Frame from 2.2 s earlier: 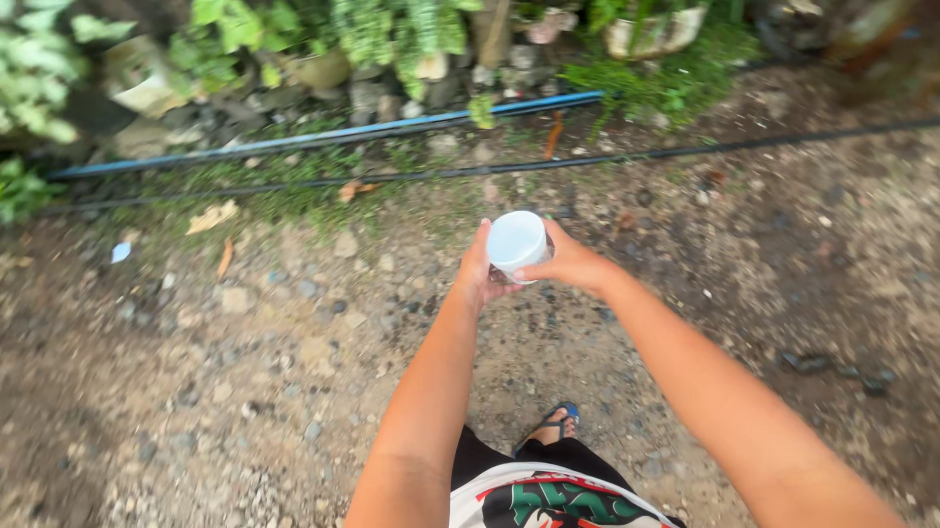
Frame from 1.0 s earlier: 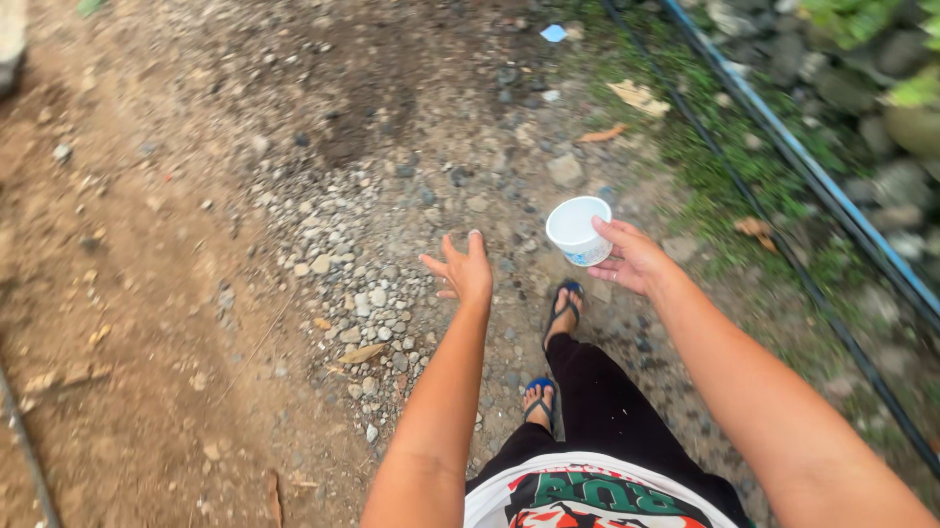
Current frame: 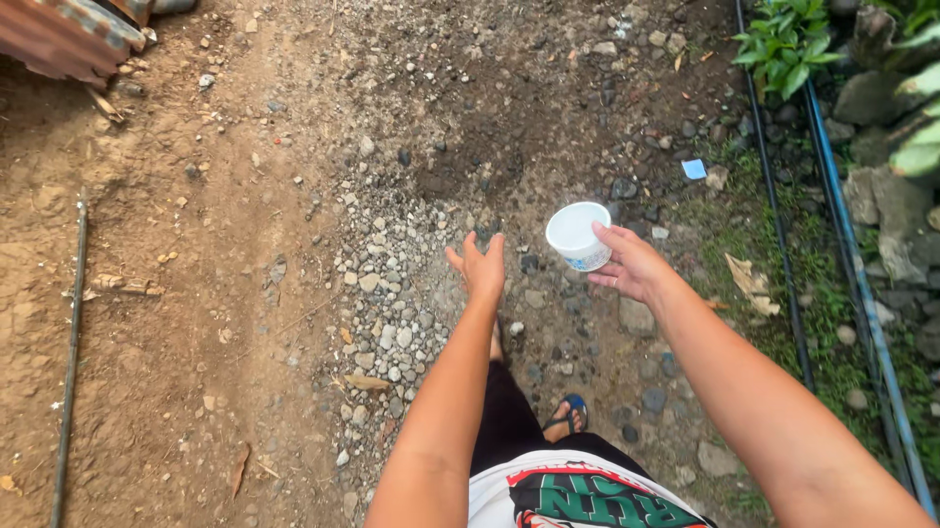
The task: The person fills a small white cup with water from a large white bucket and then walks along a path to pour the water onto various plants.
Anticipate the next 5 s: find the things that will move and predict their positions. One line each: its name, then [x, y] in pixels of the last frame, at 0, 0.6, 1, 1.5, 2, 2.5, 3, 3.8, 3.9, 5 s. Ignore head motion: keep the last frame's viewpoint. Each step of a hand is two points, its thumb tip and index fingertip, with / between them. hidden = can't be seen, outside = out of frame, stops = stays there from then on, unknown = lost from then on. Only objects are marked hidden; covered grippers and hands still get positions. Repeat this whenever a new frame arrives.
small white plastic cup: [580, 236] [526, 73] [527, 24] outside outside outside outside outside outside outside
left hand: [499, 236]/[469, 232] [459, 82]/[437, 86] [474, 21]/[449, 24] outside outside outside outside outside outside outside
right hand: [599, 227]/[600, 228] [537, 54]/[543, 73] outside/[545, 24] outside outside outside outside outside outside outside

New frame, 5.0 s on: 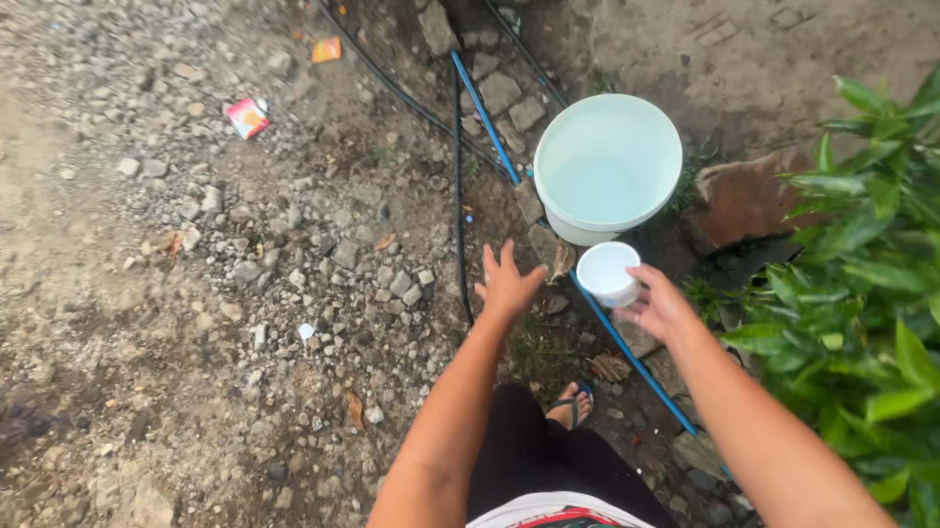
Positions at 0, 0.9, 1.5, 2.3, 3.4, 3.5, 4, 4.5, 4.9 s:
small white plastic cup: [609, 274] [600, 216] [577, 240] [593, 187] [623, 458] [614, 512] outside outside outside
left hand: [546, 272]/[507, 240] [563, 226]/[556, 168] [565, 230]/[557, 177] [584, 212]/[565, 145] [579, 484]/[658, 431] outside/[657, 487] outside outside outside
right hand: [633, 273]/[632, 268] [594, 223]/[614, 201] [583, 240]/[596, 234] [602, 192]/[607, 185] [609, 480]/[637, 471] [599, 527]/[627, 523] outside outside outside

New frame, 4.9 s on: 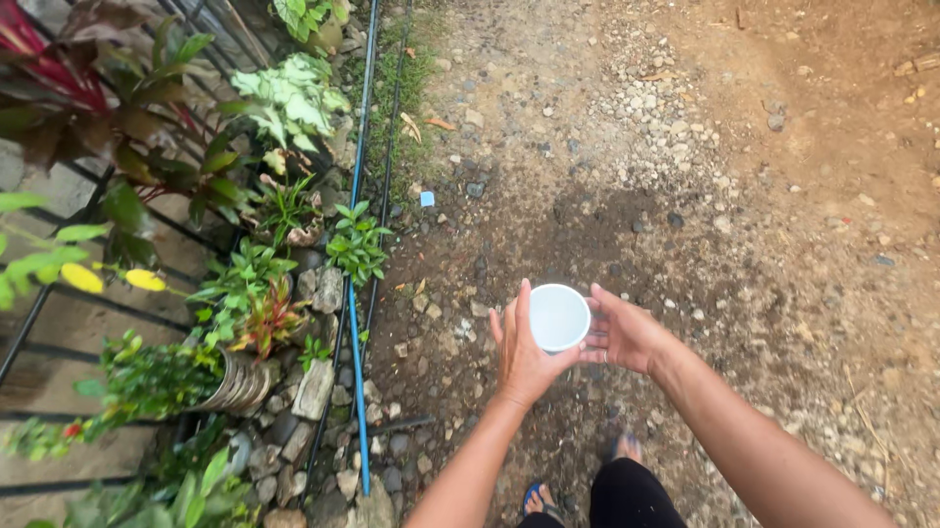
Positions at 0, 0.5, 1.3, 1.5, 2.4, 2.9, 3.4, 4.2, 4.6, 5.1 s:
small white plastic cup: [557, 318] [574, 177] [533, 10] outside outside outside outside outside outside outside
left hand: [579, 351]/[520, 283] [597, 204]/[537, 150] [551, 35]/outside outside outside outside outside outside outside outside
right hand: [593, 288]/[575, 309] [607, 201]/[597, 208] [563, 73]/[556, 79] [556, 46]/[548, 52] outside outside outside outside outside outside

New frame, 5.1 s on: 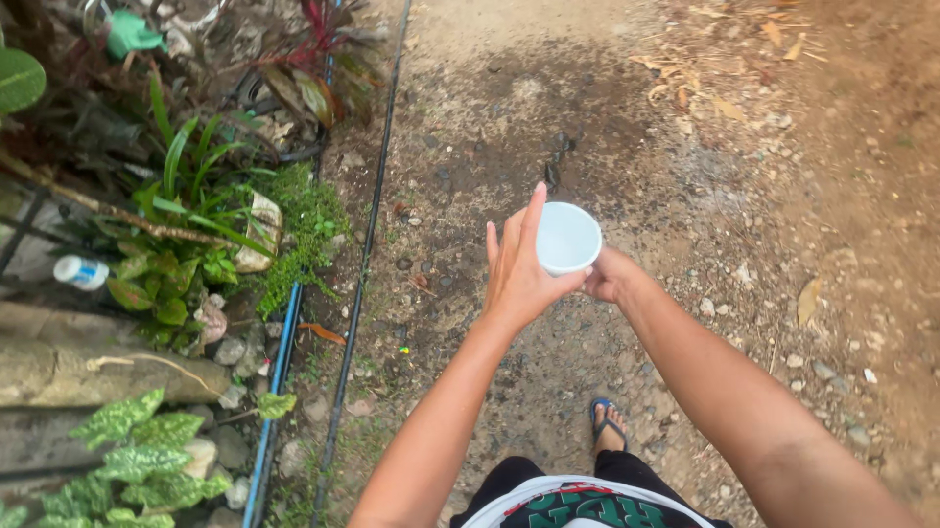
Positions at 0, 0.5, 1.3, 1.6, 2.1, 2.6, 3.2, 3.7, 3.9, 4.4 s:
small white plastic cup: [566, 239] [601, 188] [637, 157] [617, 143] [616, 117] [713, 78] [783, 43] [837, 42] [876, 51] outside
left hand: [584, 278]/[535, 187] [620, 228]/[576, 139] [652, 194]/[612, 109] [630, 182]/[599, 92] [626, 158]/[602, 64] [715, 123]/[709, 26] [780, 89]/outside [831, 91]/outside [864, 102]/outside outside
right hand: [572, 236]/[557, 241] [596, 197]/[580, 202] [625, 179]/[609, 184] [614, 170]/[603, 174] [615, 148]/[603, 150] [688, 115]/[672, 120] [763, 89]/[736, 89] [783, 98]/[764, 99] [824, 106]/[801, 107] outside/[927, 83]

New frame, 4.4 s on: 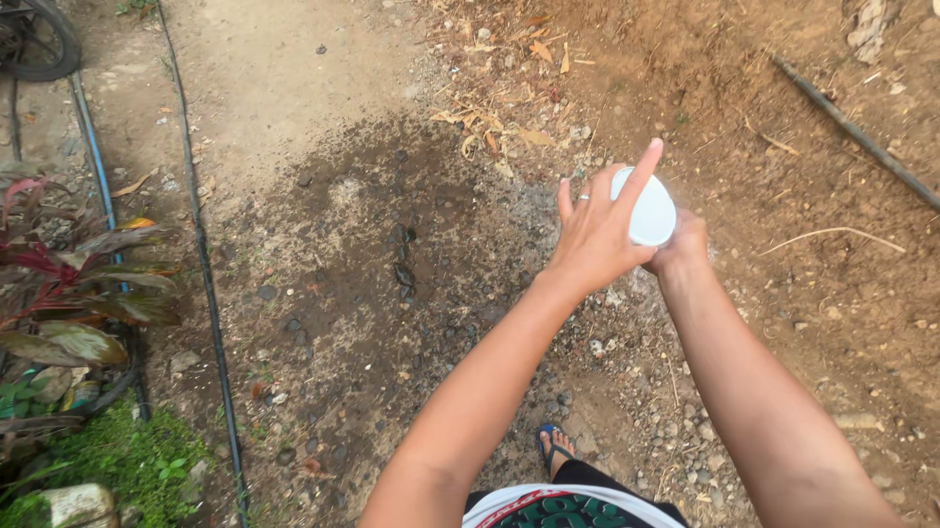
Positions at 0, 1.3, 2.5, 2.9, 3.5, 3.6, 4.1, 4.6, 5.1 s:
small white plastic cup: [646, 208] [406, 267] outside outside outside outside outside outside outside
left hand: [652, 253]/[653, 147] [436, 297]/[377, 225] outside outside outside outside outside outside outside
right hand: [673, 198]/[644, 183] [426, 243]/[408, 251] outside outside outside outside outside outside outside

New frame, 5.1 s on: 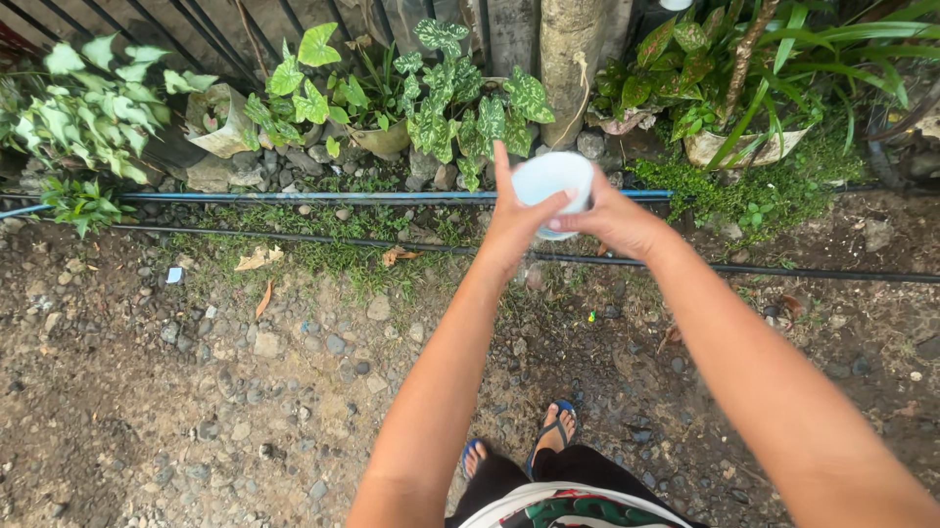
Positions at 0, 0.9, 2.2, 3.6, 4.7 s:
small white plastic cup: [554, 192] [541, 110] [411, 196] [64, 411] outside
left hand: [566, 197]/[494, 144] [528, 139]/[535, 151] [421, 197]/[417, 202] [3, 423]/[71, 398] outside
right hand: [552, 227]/[558, 158] [539, 160]/[545, 66] [423, 234]/[403, 158] [52, 398]/[77, 390] outside

